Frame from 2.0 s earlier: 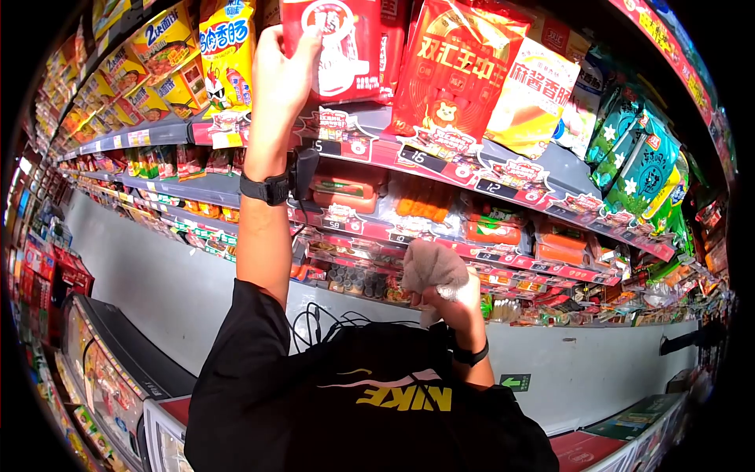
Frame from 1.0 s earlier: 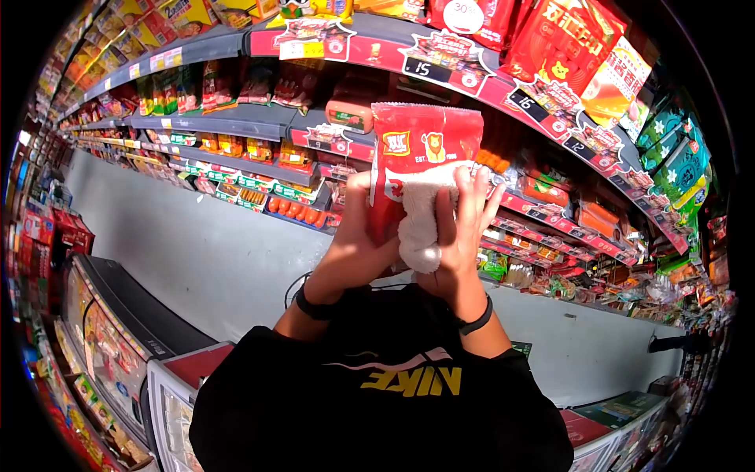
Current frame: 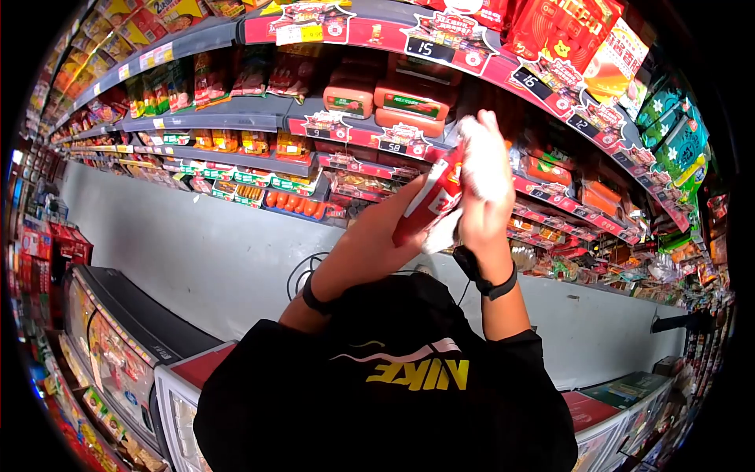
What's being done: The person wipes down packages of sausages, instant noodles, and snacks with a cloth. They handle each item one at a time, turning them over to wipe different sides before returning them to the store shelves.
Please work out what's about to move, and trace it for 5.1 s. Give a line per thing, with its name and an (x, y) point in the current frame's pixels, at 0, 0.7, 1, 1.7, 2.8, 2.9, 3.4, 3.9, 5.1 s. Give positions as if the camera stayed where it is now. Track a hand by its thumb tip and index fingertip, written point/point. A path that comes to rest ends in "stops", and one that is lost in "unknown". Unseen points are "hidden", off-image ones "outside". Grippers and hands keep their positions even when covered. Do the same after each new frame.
red sausage package: (434, 195) (432, 187) (412, 203) (343, 189) (334, 169) (326, 174) (295, 152) (299, 172) (328, 229)
white cloth: (477, 171) (433, 219) (441, 221) (373, 230) (347, 193) (368, 163) (378, 181) (327, 215) (337, 194)
left hand: (425, 233)/(422, 178) (423, 243)/(413, 182) (408, 257)/(398, 193) (349, 236)/(321, 187) (338, 204)/(324, 156) (328, 197)/(314, 159) (270, 165)/(262, 138) (251, 172)/(299, 143) (314, 196)/(342, 172)
right hand: (471, 165)/(477, 124) (419, 227)/(442, 189) (423, 219)/(454, 173) (357, 233)/(367, 193) (342, 199)/(338, 164) (360, 167)/(364, 124) (360, 181)/(356, 158) (317, 237)/(316, 184) (351, 200)/(330, 148)

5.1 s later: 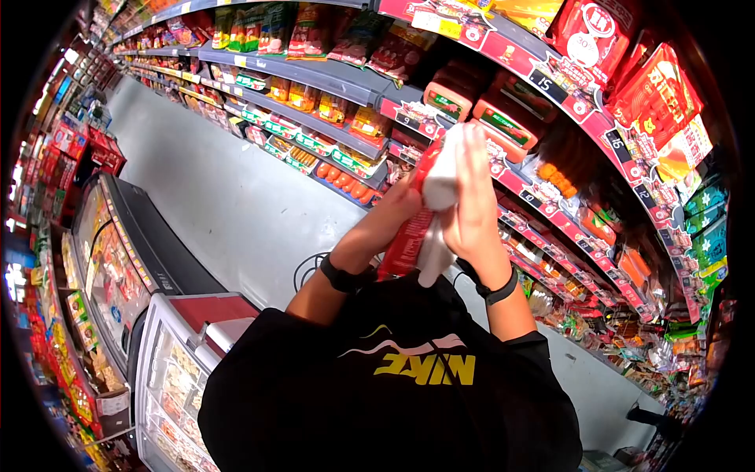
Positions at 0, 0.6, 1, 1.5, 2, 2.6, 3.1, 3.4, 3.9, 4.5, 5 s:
red sausage package: (415, 212) (425, 203) (421, 184) (435, 182) (470, 189) (524, 105) (609, 24) (625, 43) (601, 39) stops
white cloth: (442, 183) (441, 204) (429, 220) (456, 228) (491, 245) (541, 226) (555, 253) (574, 258) (559, 251) (503, 206) (454, 209)
left hand: (419, 177)/(440, 164) (402, 174)/(451, 181) (382, 160)/(442, 164) (389, 150)/(457, 144) (425, 161)/(502, 160) (541, 117)/(500, 57) (624, 7)/outside (639, 42)/outside (607, 33)/outside outside outside
right hand: (448, 193)/(455, 139) (446, 224)/(442, 192) (435, 232)/(430, 191) (449, 242)/(454, 208) (479, 254)/(495, 225) (566, 207)/(554, 181) (573, 237)/(559, 224) (593, 245)/(580, 232) (578, 235)/(566, 222) (529, 192)/(513, 177) (481, 207)/(479, 188)

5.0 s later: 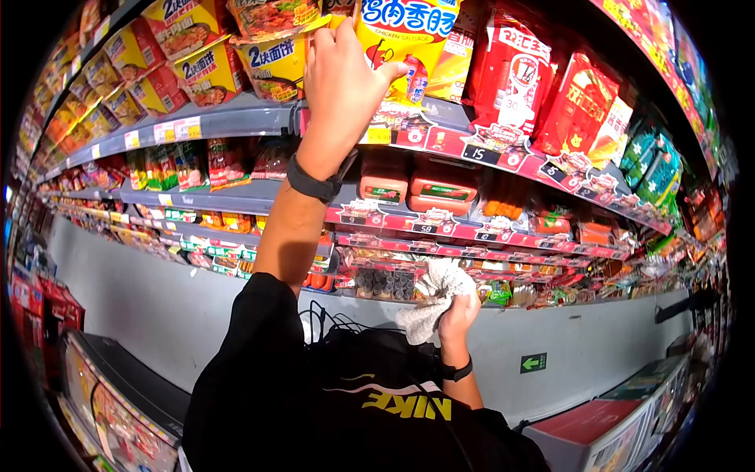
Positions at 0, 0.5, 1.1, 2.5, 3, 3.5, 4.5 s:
white cloth: (436, 295) (434, 304) (451, 314) (450, 307) (478, 355) (521, 402) (544, 391)
yellow chicken sausage package: (403, 47) (431, 42) (399, 64) (447, 283) (493, 312) (517, 360) (511, 373)
left hand: (399, 65)/(348, 21) (413, 52)/(399, 6) (399, 42)/(395, 28) (424, 304)/(434, 260) (479, 343)/(479, 304) (509, 393)/(515, 368) (506, 404)/(506, 360)
right hand: (458, 284)/(448, 267) (459, 295)/(451, 276) (478, 311)/(476, 283) (438, 310)/(473, 281) (466, 358)/(487, 342) (523, 397)/(537, 386) (532, 404)/(548, 371)

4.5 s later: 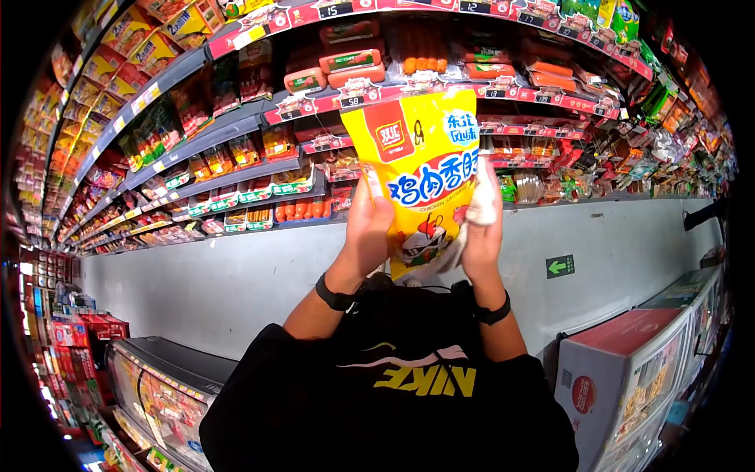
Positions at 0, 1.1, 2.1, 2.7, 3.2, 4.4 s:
white cloth: (480, 201) (339, 140) (248, 143) (229, 132) (226, 136) (283, 48)
yellow chicken sausage package: (422, 179) (331, 153) (274, 133) (233, 122) (246, 119) (232, 13)
left hand: (383, 188)/(393, 151) (277, 141)/(327, 130) (226, 126)/(267, 115) (176, 132)/(225, 95) (191, 127)/(228, 95) (237, 0)/outside
right hand: (465, 218)/(477, 174) (337, 141)/(330, 107) (249, 164)/(235, 131) (221, 143)/(228, 114) (222, 135)/(230, 101) (277, 50)/(276, 28)

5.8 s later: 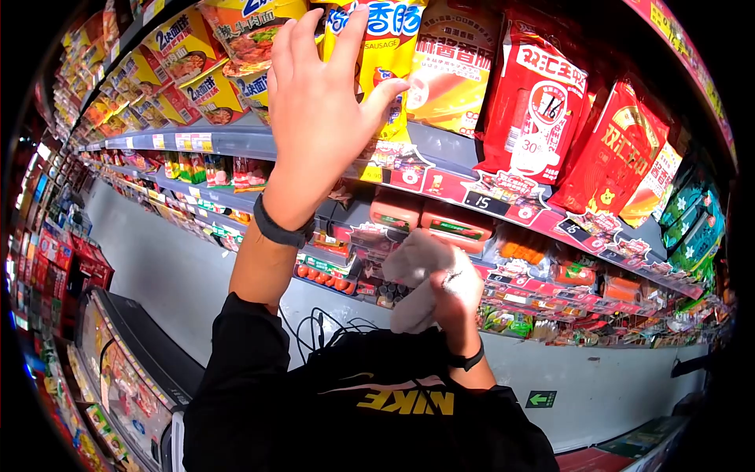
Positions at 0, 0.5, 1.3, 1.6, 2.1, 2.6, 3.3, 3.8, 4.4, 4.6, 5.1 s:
white cloth: (422, 274) (420, 274) (355, 317) (351, 336) (374, 357) (491, 402) (478, 425) (250, 383) (170, 379) (186, 371) (255, 398)
orange and yellow instant noodle bowl: (250, 28) (250, 28) (262, 27) (254, 36) (199, 89) (429, 356) (419, 394) (242, 359) (208, 348) (214, 354) (280, 361)
left hand: (389, 83)/(360, 5) (295, 113)/(290, 109) (263, 22)/(183, 6) (244, 17)/(172, 4) (228, 115)/(122, 97) (407, 420)/(347, 349) (376, 440)/(369, 368) (213, 393)/(207, 321) (200, 380)/(179, 326) (205, 381)/(183, 336) (269, 388)/(261, 357)
right hand: (421, 269)/(427, 240) (426, 260)/(430, 233) (357, 306)/(368, 279) (354, 327)/(369, 299) (381, 357)/(402, 323) (499, 403)/(500, 366) (482, 449)/(490, 388) (240, 395)/(256, 346) (165, 390)/(174, 350) (176, 380)/(193, 334) (245, 411)/(264, 352)

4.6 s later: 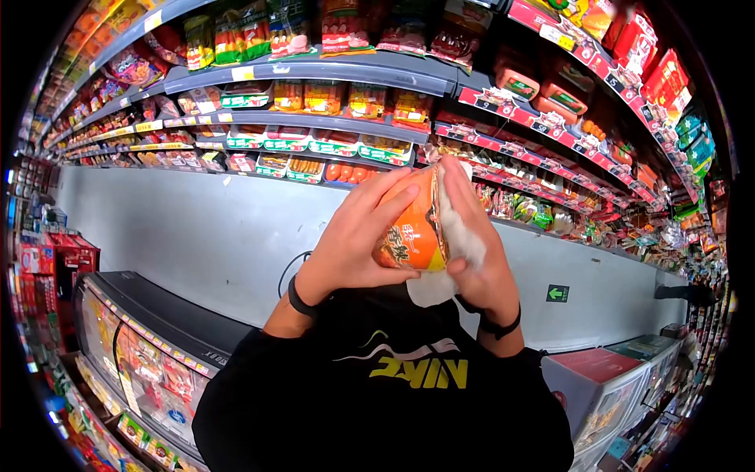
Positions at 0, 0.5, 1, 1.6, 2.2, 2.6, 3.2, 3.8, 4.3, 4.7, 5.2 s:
white cloth: (454, 236) (551, 229) (596, 233) (613, 243) (583, 261) (584, 220) (586, 208) (601, 247) (598, 239) (604, 242) (567, 255)
orange and yellow instant noodle bowl: (415, 222) (504, 208) (576, 217) (599, 213) (581, 228) (566, 210) (556, 206) (574, 224) (562, 235) (543, 234) (536, 225)
left hand: (415, 267)/(420, 183) (493, 243)/(523, 187) (560, 255)/(583, 197) (599, 260)/(572, 188) (585, 257)/(543, 186) (576, 243)/(524, 168) (567, 229)/(503, 159) (579, 262)/(523, 185) (562, 253)/(509, 179) (529, 234)/(499, 182) (544, 253)/(481, 181)
right hand: (448, 257)/(448, 171) (553, 246)/(541, 174) (606, 242)/(588, 196) (615, 260)/(598, 211) (600, 215)/(581, 196) (592, 209)/(565, 186) (585, 224)/(578, 183) (590, 268)/(598, 222) (597, 260)/(590, 213) (599, 259)/(603, 211) (555, 268)/(564, 248)

